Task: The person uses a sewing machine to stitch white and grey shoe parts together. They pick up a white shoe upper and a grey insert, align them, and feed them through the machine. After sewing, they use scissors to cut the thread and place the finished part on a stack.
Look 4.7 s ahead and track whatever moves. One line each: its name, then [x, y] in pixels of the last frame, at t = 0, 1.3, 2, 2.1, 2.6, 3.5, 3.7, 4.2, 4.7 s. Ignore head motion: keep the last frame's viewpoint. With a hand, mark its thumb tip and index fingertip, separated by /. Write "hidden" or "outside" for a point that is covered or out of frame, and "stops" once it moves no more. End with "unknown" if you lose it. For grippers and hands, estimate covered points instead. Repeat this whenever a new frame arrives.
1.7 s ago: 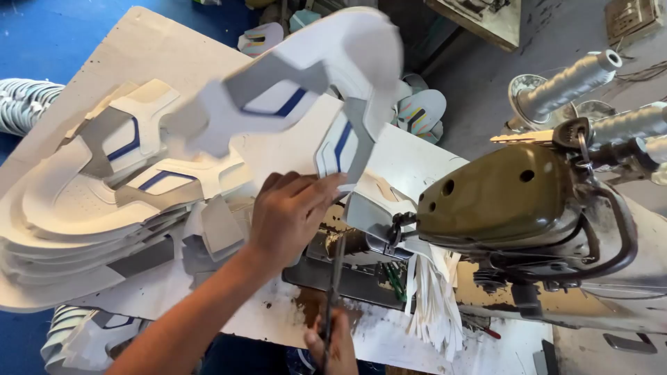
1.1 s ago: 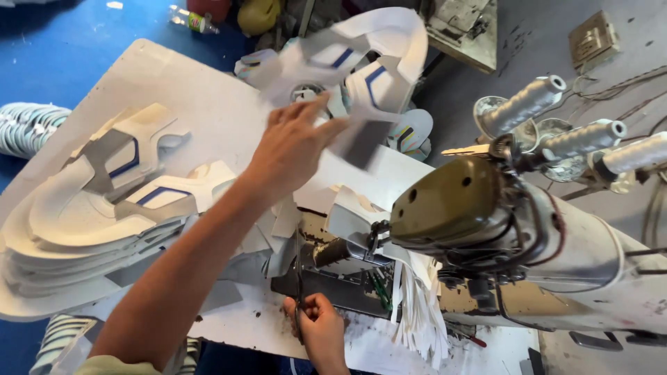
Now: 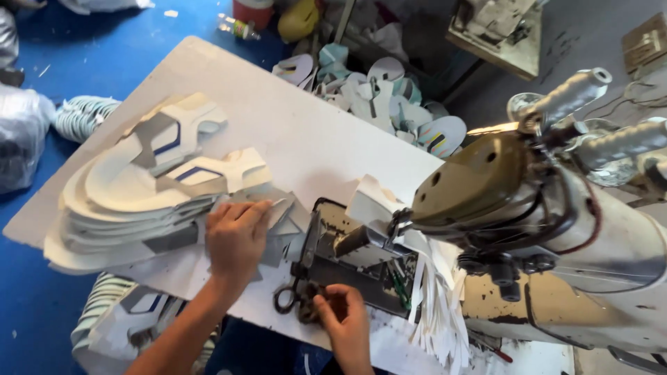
metal scissors: [302, 279] [301, 259] stops
white shoe upper with blue stripes: [167, 161] [192, 205] [339, 352] [335, 360] [334, 373] outside outside outside [387, 287]
small grey insert: hidden [365, 354] [378, 349] [372, 350] [351, 345] [349, 351] [351, 358] [373, 359] [389, 243]
left hand: [271, 213]/[269, 203] [182, 207]/[160, 170] [317, 344]/[323, 318] [316, 350]/[323, 331] [312, 365]/[329, 346] [320, 369]/[327, 359] [326, 373]/[330, 363] [360, 366]/[375, 338] [380, 268]/[392, 247]
right hand: [318, 298]/[328, 291] [377, 346]/[379, 343] [375, 356]/[380, 354] [366, 355]/[370, 352] [341, 356]/[348, 337] [336, 369]/[344, 364] outside/[348, 372] outside/[360, 369] [376, 293]/[380, 288]

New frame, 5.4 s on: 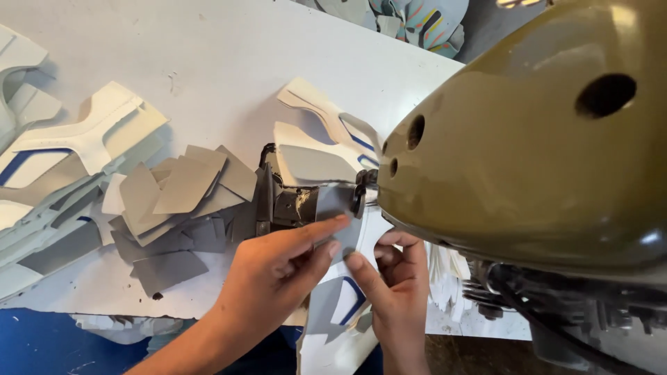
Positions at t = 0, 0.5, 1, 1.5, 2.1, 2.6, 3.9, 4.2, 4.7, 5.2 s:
metal scissors: [265, 214] [265, 214] [265, 214] [265, 214] [274, 250] [313, 264] [290, 243] stops
white shoe upper with blue stripes: [331, 135] [330, 108] [300, 125] [283, 123] [248, 128] [131, 12] hidden hidden hidden hidden
white shoe upper with blue stripes: [344, 281] [355, 260] [389, 225] [376, 175] [366, 165] stops
white shoe upper with blue stripes: [36, 151] [36, 151] [36, 151] [36, 151] [36, 151] [36, 151] [36, 151] [29, 161] [24, 137] outside
small grey insert: [338, 214] [342, 176] [334, 180] [334, 158] [321, 176] stops
small grey insert: hidden hidden hidden hidden hidden hidden [125, 316] [273, 325] [342, 338] [345, 342]
left hand: [334, 253]/[341, 219] [340, 205]/[348, 169] [357, 214]/[363, 170] [359, 190]/[362, 141] [242, 133]/[237, 118] [244, 162]/[248, 132] outside [21, 131]/outside [25, 135]/outside outside
right hand: [356, 260]/[379, 241] [372, 247]/[385, 220] [408, 223]/[414, 192] [443, 192]/[456, 168] [258, 292]/[279, 274] [276, 307]/[289, 293] [151, 325]/[130, 304] [271, 334]/[273, 321] [339, 341]/[344, 334] [343, 346]/[344, 338]

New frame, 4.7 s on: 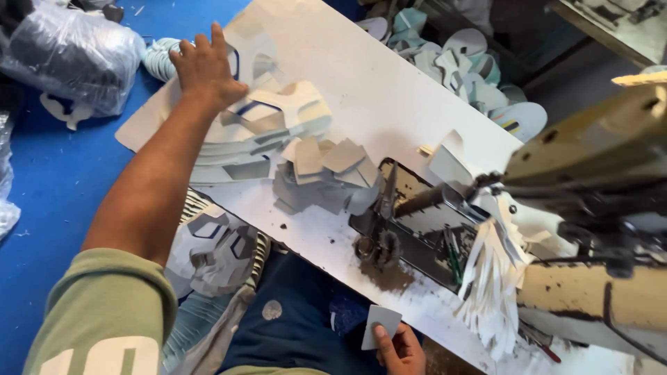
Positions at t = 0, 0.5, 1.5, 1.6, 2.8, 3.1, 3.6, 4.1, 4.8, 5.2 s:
white shoe upper with blue stripes: [464, 179] [464, 179] [464, 179] [464, 179] [464, 179] [464, 179] [464, 179] [464, 179] [447, 134] [465, 120]
white shoe upper with blue stripes: [242, 94] [242, 68] [382, 307] [377, 315] [389, 333] [393, 345] [424, 295] [438, 232] [443, 220] [467, 217]
small grey insert: [448, 167] [448, 167] [448, 167] [448, 167] [448, 167] [448, 167] [448, 167] [448, 167] [446, 141] [458, 124]
small grey insert: [381, 327] [385, 333] [433, 325] [413, 314] [389, 310] [390, 320] [432, 258] [447, 188] [451, 173] [462, 164]
left hand: [246, 92]/[212, 28] [235, 60]/outside [363, 296]/[373, 276] [363, 308]/[377, 291] [364, 330]/[376, 319] [380, 329]/[387, 301] [427, 268]/[447, 248] [444, 203]/[461, 187] [444, 199]/[450, 185] [464, 182]/[484, 164]
right hand: [380, 327]/[383, 326] [382, 332]/[382, 330] [435, 343]/[440, 329] [412, 331]/[416, 314] [389, 333]/[401, 325] [383, 344]/[401, 332] [416, 294]/[434, 285] [432, 230]/[440, 225] [440, 235]/[463, 223] [465, 227]/[472, 218]

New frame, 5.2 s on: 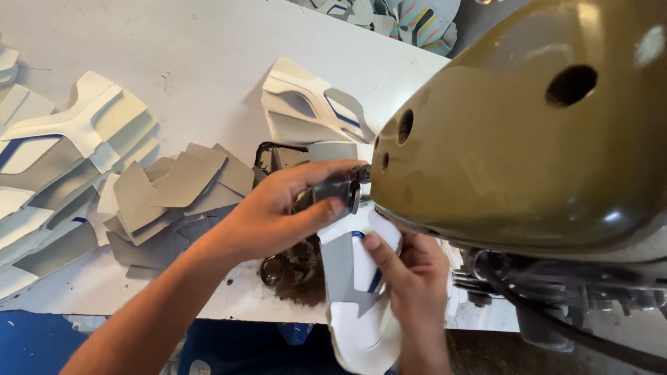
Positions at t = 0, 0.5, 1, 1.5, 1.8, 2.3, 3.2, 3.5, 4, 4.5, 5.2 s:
metal scissors: [279, 245] [281, 246] [282, 247] [283, 247] [286, 263] [282, 249] [284, 219] stops
white shoe upper with blue stripes: [315, 104] [280, 136] [242, 127] [240, 135] [153, 8] outside hidden hidden hidden hidden hidden
white shoe upper with blue stripes: [356, 266] [381, 207] [365, 173] stops
white shoe upper with blue stripes: [36, 141] [36, 141] [36, 141] [36, 141] [36, 141] [36, 141] [36, 141] [15, 152] outside [290, 323] [307, 364]
small grey insert: [297, 125] [276, 169] [244, 170] [237, 174] [240, 164] [252, 136] hidden hidden hidden hidden hidden
small grey insert: [333, 172] [330, 170] [314, 170] stops
small grey insert: hidden hidden hidden hidden hidden hidden [275, 300] [316, 308] [359, 308] [408, 316] [307, 369]
left hand: [340, 208]/[361, 165] [350, 209]/[350, 168] [312, 211]/[311, 180] [248, 132]/[245, 82] [228, 143]/[226, 114] [182, 100]/[165, 69] [223, 298]/[219, 287] outside outside [227, 366]/[221, 326] outside
right hand: [375, 239]/[384, 215] [438, 204]/[445, 187] [424, 246]/[424, 240] [280, 273]/[300, 260] [269, 295]/[282, 278] [273, 274]/[275, 270] [268, 307]/[280, 276] [310, 313]/[316, 293] [361, 316]/[362, 299] [412, 329]/[415, 321] outside/[320, 371]

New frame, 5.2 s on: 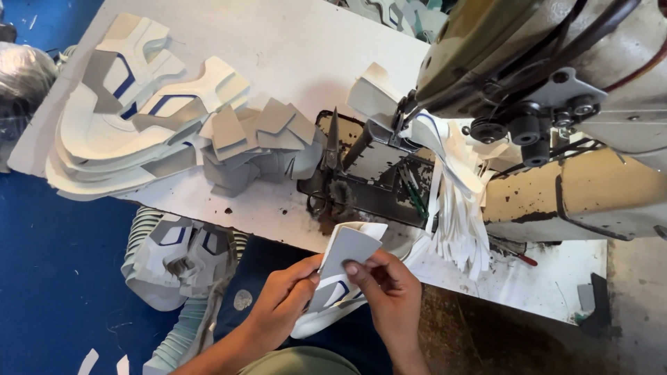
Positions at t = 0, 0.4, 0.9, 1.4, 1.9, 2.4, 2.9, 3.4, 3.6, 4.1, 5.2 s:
white shoe upper with blue stripes: [412, 123] [412, 123] [412, 123] [412, 123] [412, 123] [412, 123] [412, 123] [379, 96] [386, 88] [385, 66] [337, 59]
white shoe upper with blue stripes: [339, 279] [344, 281] [358, 280] [366, 291] [374, 289] [383, 234] [379, 194] [383, 193] [380, 187] [389, 177] [389, 113]
small grey insert: [372, 102] [372, 102] [372, 102] [372, 102] [372, 102] [372, 102] [372, 102] [375, 96] [386, 84] [383, 58] [334, 68]
small grey insert: [349, 251] [349, 247] [350, 255] [353, 270] [359, 268] [377, 204] [374, 137] [380, 135] [382, 125] [382, 114] [368, 105]
left hand: [314, 279]/[335, 260] [330, 274]/[337, 261] [331, 273]/[342, 264] [358, 271]/[356, 240] [361, 279]/[374, 262] [384, 204]/[391, 184] [382, 156]/[389, 137] [381, 164]/[391, 142] [382, 153]/[392, 132] [386, 124]/[404, 103] [340, 112]/[341, 98]
right hand: [354, 269]/[358, 255] [350, 266]/[359, 250] [353, 276]/[364, 273] [358, 291]/[369, 285] [364, 297]/[379, 269] [380, 233]/[393, 213] [378, 189]/[391, 177] [391, 185]/[412, 174] [389, 194]/[407, 175] [402, 168]/[408, 155] [378, 210]/[389, 203]

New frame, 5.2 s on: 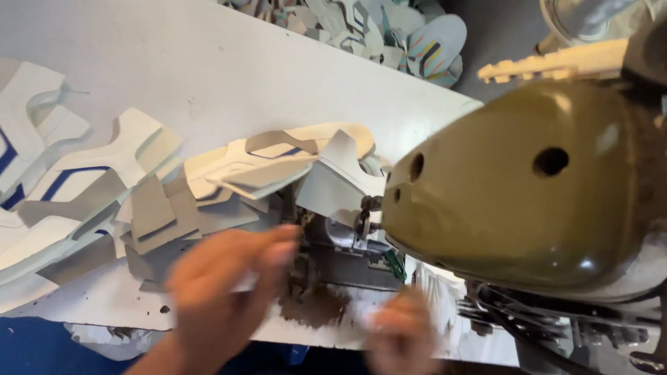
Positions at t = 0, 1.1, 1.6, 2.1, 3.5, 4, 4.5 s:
metal scissors: [300, 260] [290, 265] [283, 289] [269, 266] [275, 282] stops
white shoe upper with blue stripes: [273, 161] [166, 139] [258, 113] hidden hidden hidden hidden
white shoe upper with blue stripes: [47, 175] [47, 175] [47, 175] [47, 175] [26, 162] [44, 160] [33, 362]
left hand: [282, 239]/[283, 221] [259, 204]/[246, 192] [261, 205]/[227, 189] [230, 183]/[215, 147] outside [40, 154]/outside outside
right hand: [353, 298]/[366, 289] [273, 302]/[278, 293] [277, 301]/[280, 295] [278, 298]/[297, 280] unknown

